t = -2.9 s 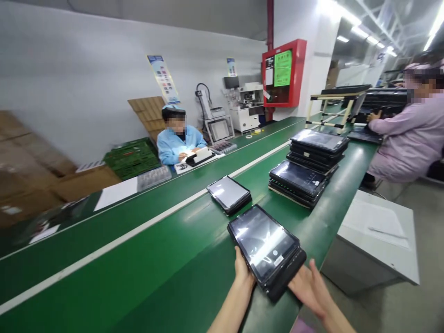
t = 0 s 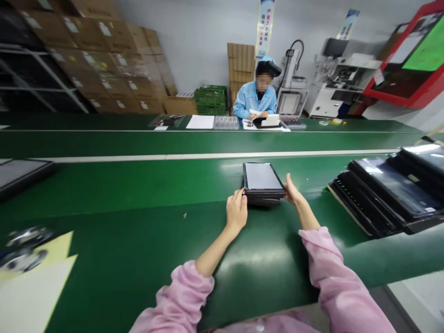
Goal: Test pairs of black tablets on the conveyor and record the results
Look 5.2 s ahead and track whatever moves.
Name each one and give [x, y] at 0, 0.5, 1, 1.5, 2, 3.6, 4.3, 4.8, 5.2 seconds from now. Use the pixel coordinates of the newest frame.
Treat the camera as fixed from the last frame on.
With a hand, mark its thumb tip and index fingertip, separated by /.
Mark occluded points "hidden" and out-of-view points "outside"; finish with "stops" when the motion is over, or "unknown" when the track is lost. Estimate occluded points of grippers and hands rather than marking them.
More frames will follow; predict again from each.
black tablet: [263, 178] [218, 260] [222, 257] [292, 253] [272, 248] stops
black tablet: [264, 195] [252, 213] [238, 235] [220, 263] stops
left hand: [242, 193]/[246, 190] [157, 331]/[183, 296] [178, 271]/[191, 250] [238, 264]/[244, 242] [198, 255]/[198, 230] [199, 258]/[185, 229] [200, 237]/[191, 219] [238, 241]/[242, 220] [230, 242]/[234, 228]
right hand: [285, 172]/[269, 187] [254, 247]/[242, 252] [264, 236]/[245, 236] [319, 242]/[301, 228] [264, 268]/[257, 248] unknown

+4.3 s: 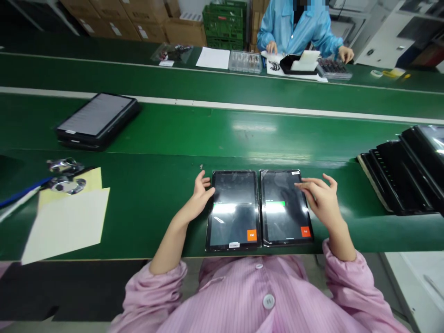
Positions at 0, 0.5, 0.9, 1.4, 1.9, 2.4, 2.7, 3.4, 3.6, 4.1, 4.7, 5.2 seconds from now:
left hand: [214, 188]/[206, 170] [251, 197]/[257, 179] [244, 196]/[248, 184] [250, 166]/[249, 169] [257, 169]/[253, 178] [256, 163]/[253, 173] [255, 161]/[250, 171] [252, 174]/[253, 165] [248, 174]/[250, 161] [249, 178]/[254, 173] [251, 197]/[256, 187] [250, 198]/[256, 181]
right hand: [301, 188]/[292, 188] [284, 184]/[281, 180] [299, 181]/[291, 180] [302, 164]/[293, 165] [286, 165]/[291, 173] [281, 163]/[289, 169] [283, 172]/[292, 174] [285, 177]/[297, 174] [287, 174]/[293, 168] [302, 186]/[302, 181] [303, 191]/[302, 187] [303, 192]/[301, 184]

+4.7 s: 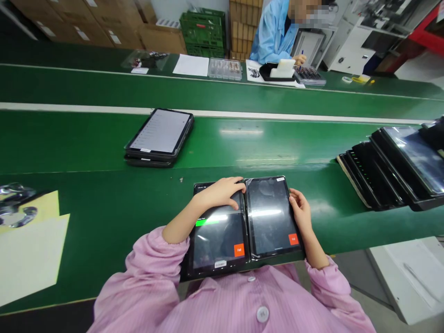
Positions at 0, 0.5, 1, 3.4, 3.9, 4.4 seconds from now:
black tablet: [271, 216] [271, 216] [271, 216] [243, 230] [217, 217] [268, 200]
left hand: [238, 208]/[243, 196] [236, 209]/[242, 190] [202, 205]/[217, 176] [221, 204]/[217, 186] unknown
right hand: [290, 197]/[288, 192] [290, 197]/[287, 189] [284, 210]/[282, 195] unknown

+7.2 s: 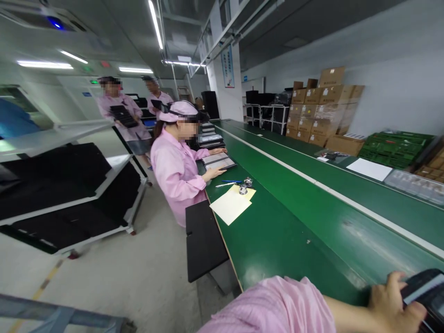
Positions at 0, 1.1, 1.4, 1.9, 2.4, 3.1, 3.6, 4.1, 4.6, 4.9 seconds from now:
left hand: [428, 309]/[401, 270] outside/[321, 307] outside [305, 293]/[306, 276] [336, 288]/[330, 261] [305, 308]/[308, 266] outside outside [353, 322]/[365, 307] [342, 309]/[360, 305]

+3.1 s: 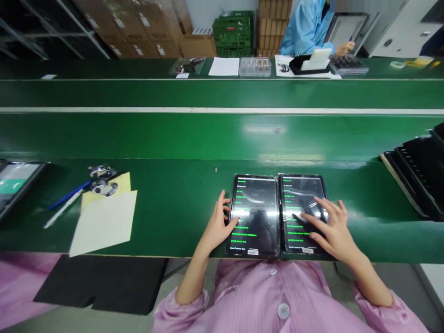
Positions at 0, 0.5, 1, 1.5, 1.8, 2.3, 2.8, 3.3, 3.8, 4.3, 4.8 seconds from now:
black tablet: [306, 215] [306, 215] [306, 215] [306, 215] [306, 215] [308, 221] [299, 206] [299, 217] stops
black tablet: [255, 216] [255, 216] [255, 216] [255, 216] [255, 216] [243, 221] [244, 223] [241, 219] stops
left hand: [234, 215]/[222, 191] [254, 266]/[243, 235] [256, 240]/[247, 223] [256, 192]/[259, 177] [250, 192]/[257, 179] [239, 190]/[248, 178] [256, 179]/[258, 178] [256, 182]/[255, 178] [255, 179]/[256, 177] [273, 161]/[259, 177] [265, 185]/[264, 178]
right hand: [312, 230]/[303, 215] [328, 229]/[325, 212] [306, 221]/[305, 200] [299, 217]/[295, 206] [304, 217]/[301, 208] [319, 178]/[315, 167] [309, 175]/[299, 178] [318, 170]/[301, 177] [317, 170]/[301, 177] [326, 167]/[310, 165] [316, 169]/[304, 174]

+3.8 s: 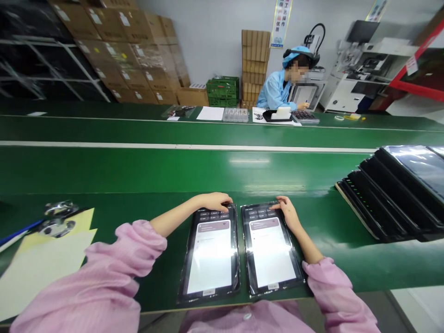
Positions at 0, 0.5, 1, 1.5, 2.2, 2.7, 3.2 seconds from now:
left hand: [229, 210]/[232, 208] [245, 193]/[234, 209] [239, 216]/[240, 209] [239, 216]/[240, 206] [212, 211]/[219, 202] [213, 222]/[223, 216] [209, 227]/[219, 218]
right hand: [284, 200]/[273, 206] [292, 196]/[281, 194] [283, 198]/[276, 204] [294, 198]/[278, 199] [291, 220]/[277, 222] [289, 216]/[279, 211] [312, 219]/[296, 212]

